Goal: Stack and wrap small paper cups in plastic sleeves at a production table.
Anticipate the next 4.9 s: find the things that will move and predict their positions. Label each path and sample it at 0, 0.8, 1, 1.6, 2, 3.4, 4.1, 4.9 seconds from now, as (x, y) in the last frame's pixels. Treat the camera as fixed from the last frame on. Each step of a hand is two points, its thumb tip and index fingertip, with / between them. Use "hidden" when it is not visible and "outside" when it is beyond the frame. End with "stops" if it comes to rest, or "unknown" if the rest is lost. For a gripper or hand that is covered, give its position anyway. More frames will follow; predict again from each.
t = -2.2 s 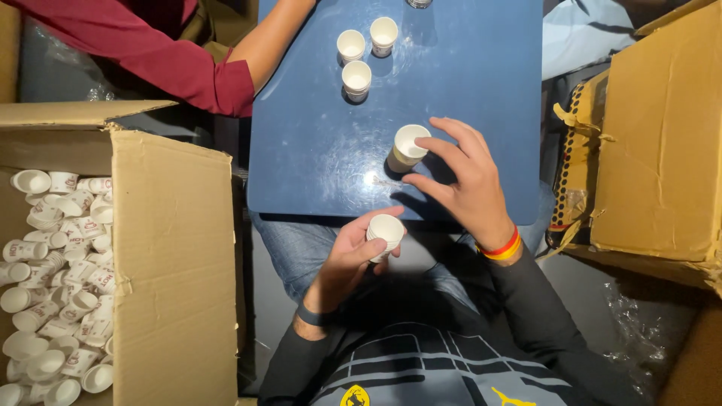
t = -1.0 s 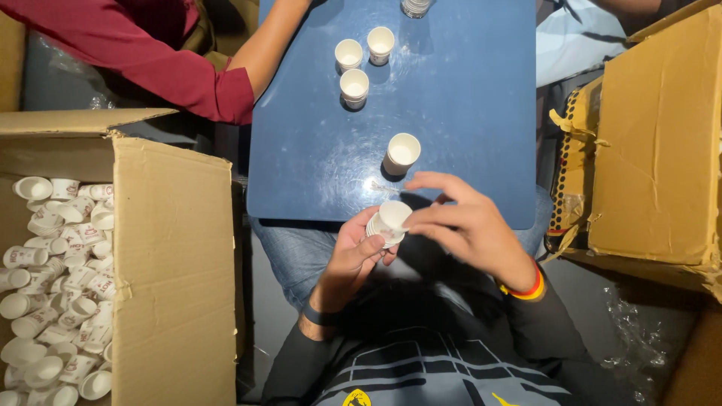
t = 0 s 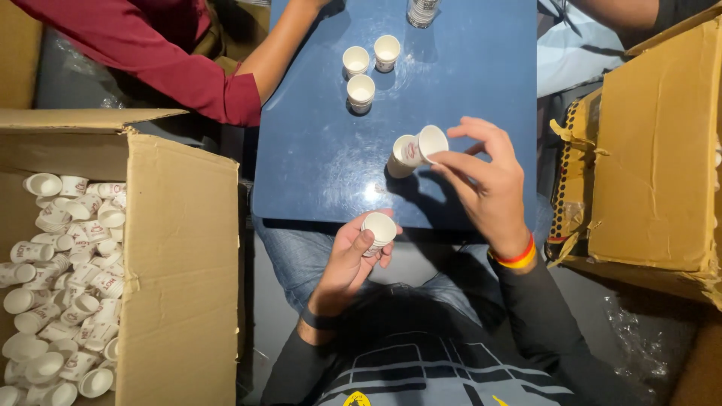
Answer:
tall stack of white paper cups: (404, 157) (404, 157) (404, 157) (404, 157) (423, 152) (427, 165) (438, 177) (438, 177)
short stack of white paper cups: (378, 232) (390, 234) (374, 205) (377, 174) stops
clear plastic sleeve: hidden hidden hidden hidden hidden hidden (422, 243) (427, 261)
small white paper cup: (379, 228) (404, 205) (433, 138) (423, 144) hidden hidden hidden hidden
left hand: (368, 230)/(392, 213) (384, 235)/(402, 215) (394, 217)/(374, 193) (385, 188)/(357, 166) (450, 145)/(436, 129) (458, 160)/(437, 143) (419, 234)/(428, 209) (420, 250)/(439, 247)
right hand: (430, 174)/(429, 161) (425, 217)/(420, 205) (437, 164)/(439, 149) (419, 183)/(429, 136) (644, 326)/(699, 336) (670, 370)/(673, 370) (467, 273)/(478, 271) (433, 283)/(434, 267)

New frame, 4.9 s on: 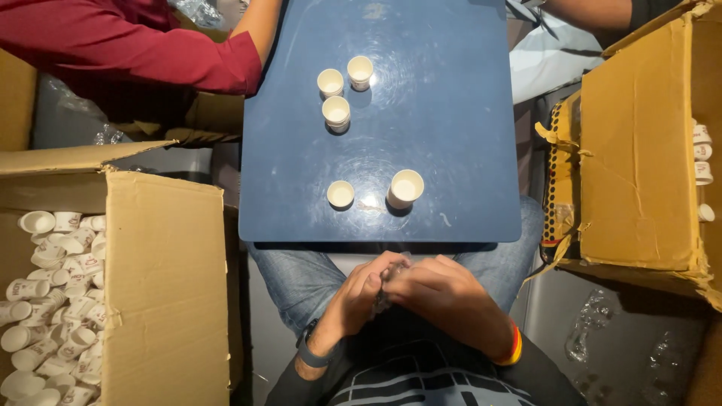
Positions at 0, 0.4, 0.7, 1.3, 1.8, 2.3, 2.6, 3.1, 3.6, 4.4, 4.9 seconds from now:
tall stack of white paper cups: (404, 189) (404, 189) (404, 189) (404, 189) (404, 189) (404, 189) (404, 189) (404, 189) (404, 189) (447, 211) (419, 313)
clear plastic sleeve: (389, 282) (388, 295) (398, 279) (394, 289) (400, 296) (399, 285) (398, 289) (393, 303) (387, 291) (369, 291) (377, 296)
left hand: (379, 272)/(406, 265) (410, 328)/(416, 262) (405, 301)/(405, 257) (401, 302)/(405, 263) (401, 298)/(403, 272) (402, 297)/(397, 255) (402, 304)/(403, 274) (405, 312)/(415, 285) (399, 307)/(409, 275) (391, 291)/(372, 254) (405, 310)/(389, 261)
right hand: (396, 304)/(394, 288) (401, 312)/(402, 294) (400, 306)/(415, 276) (406, 309)/(429, 269) (400, 332)/(403, 280) (401, 312)/(412, 289) (407, 321)/(398, 295) (406, 317)/(411, 310) (400, 316)/(386, 296) (405, 238)/(443, 191) (379, 325)/(395, 277)

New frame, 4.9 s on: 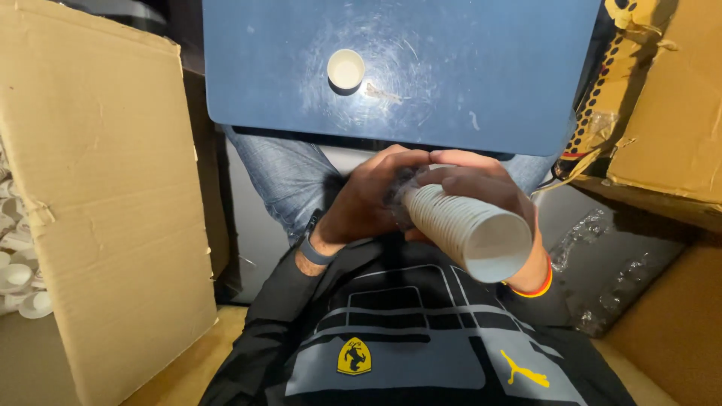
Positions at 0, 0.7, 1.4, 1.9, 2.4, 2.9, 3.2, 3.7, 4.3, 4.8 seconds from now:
tall stack of white paper cups: (463, 226) (419, 174) (399, 224) (418, 170) (428, 171) (521, 84) (380, 177) (480, 104) (463, 134) (461, 103)
clear plastic sleeve: (402, 197) (397, 194) (399, 211) (421, 170) (431, 181) (510, 129) (388, 181) (481, 110) (466, 130) (461, 98)
left hand: (431, 217)/(427, 156) (430, 218)/(430, 171) (403, 164)/(422, 168) (407, 197)/(426, 147) (419, 188)/(429, 167) (438, 219)/(442, 202) (411, 162)/(417, 142) (440, 124)/(446, 106) (443, 90)/(456, 79) (450, 100)/(455, 82)
right hand: (407, 234)/(454, 180) (429, 208)/(439, 161) (414, 201)/(405, 195) (436, 202)/(433, 185) (459, 182)/(466, 155) (501, 208)/(512, 201) (468, 162)/(479, 155) (516, 124)/(528, 107) (502, 108)/(507, 90) (446, 119)/(480, 74)

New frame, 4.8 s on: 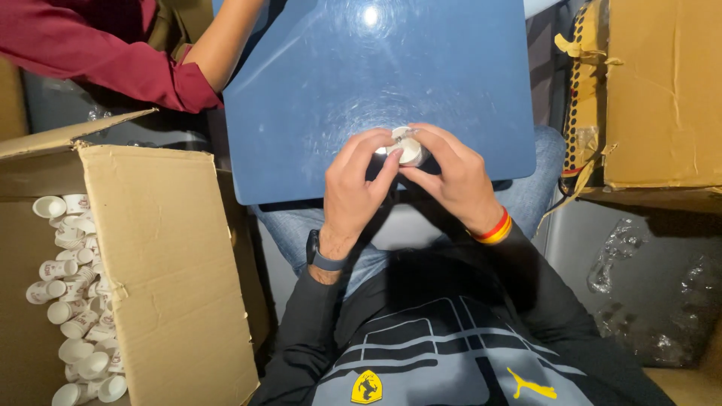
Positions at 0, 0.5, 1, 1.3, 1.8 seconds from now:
tall stack of white paper cups: (406, 152) (413, 150) (398, 119) outside outside
clear plastic sleeve: (404, 149) (413, 150) (398, 119) outside outside
left hand: (396, 153)/(394, 139) (411, 168)/(410, 155) (349, 132)/(358, 120) (335, 137)/(328, 129) (460, 199)/(483, 163)
right hand: (402, 166)/(412, 129) (406, 176)/(419, 142) (384, 140)/(392, 97) (374, 19)/outside outside

